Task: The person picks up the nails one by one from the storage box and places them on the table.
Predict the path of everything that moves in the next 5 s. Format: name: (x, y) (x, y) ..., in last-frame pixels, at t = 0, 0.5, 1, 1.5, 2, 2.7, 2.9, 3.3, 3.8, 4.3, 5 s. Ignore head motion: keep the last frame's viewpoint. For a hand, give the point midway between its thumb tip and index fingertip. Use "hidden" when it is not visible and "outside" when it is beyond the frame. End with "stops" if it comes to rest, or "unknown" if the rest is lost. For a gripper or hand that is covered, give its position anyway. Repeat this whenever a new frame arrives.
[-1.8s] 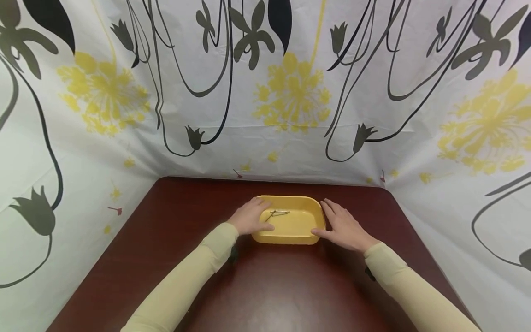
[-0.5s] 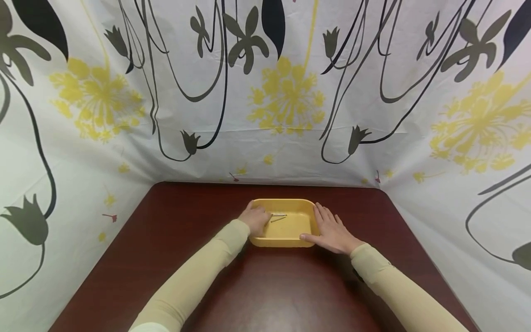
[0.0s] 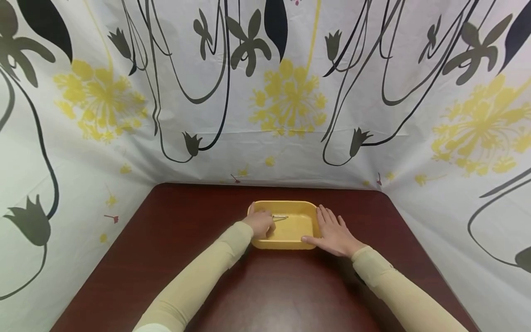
thin metal nail: hidden (273, 239) (273, 233) (268, 228) (263, 224) (237, 223) (230, 228) (220, 232) (217, 232) stops
left hand: (272, 238) (270, 237) (268, 235) (265, 231) (258, 227) (232, 229) (226, 233) (216, 238) (214, 238) (225, 224) (262, 199)

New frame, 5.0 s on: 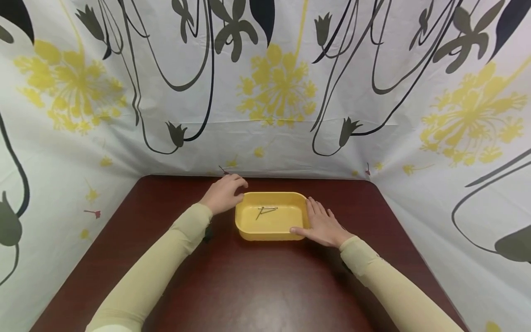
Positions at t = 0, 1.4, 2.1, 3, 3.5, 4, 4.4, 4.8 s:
thin metal nail: hidden hidden hidden hidden hidden hidden (246, 205) (229, 203)
left hand: (251, 192) (267, 207) (267, 211) (262, 212) (258, 213) (251, 210) (242, 209) (224, 210)

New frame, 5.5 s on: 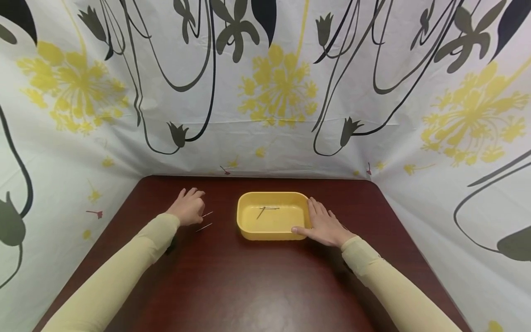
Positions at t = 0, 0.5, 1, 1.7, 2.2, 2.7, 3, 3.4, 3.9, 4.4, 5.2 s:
thin metal nail: (207, 214) (202, 221) stops
left hand: (205, 220) (198, 227) (198, 223) (214, 200) (242, 187) (270, 196) (274, 195) (273, 200) (275, 200) (277, 202) (275, 205)

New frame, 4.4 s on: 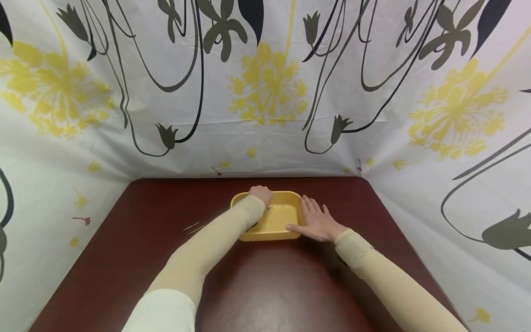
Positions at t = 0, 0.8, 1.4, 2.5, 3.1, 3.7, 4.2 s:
left hand: (270, 201) (268, 204) (271, 207) (262, 203) (232, 201) (206, 211) (199, 219)

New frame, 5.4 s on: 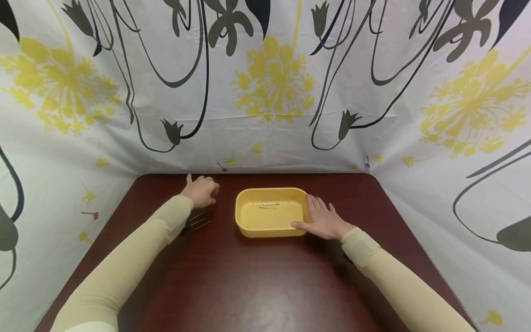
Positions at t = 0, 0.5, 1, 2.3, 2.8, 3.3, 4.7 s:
left hand: (219, 200) (246, 192) (272, 186) (271, 201) (272, 203) (271, 205) (253, 202)

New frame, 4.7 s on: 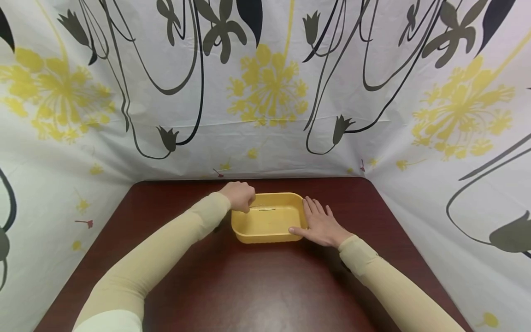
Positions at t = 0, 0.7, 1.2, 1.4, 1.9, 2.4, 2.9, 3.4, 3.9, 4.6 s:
thin metal nail: hidden (226, 210) (214, 220) (209, 225) (204, 233) (203, 233) (200, 235) (200, 235) hidden hidden
left hand: (249, 207) (225, 212) (209, 223) (205, 228) (199, 235) (199, 236) (205, 228) (224, 212) (247, 198) (271, 194)

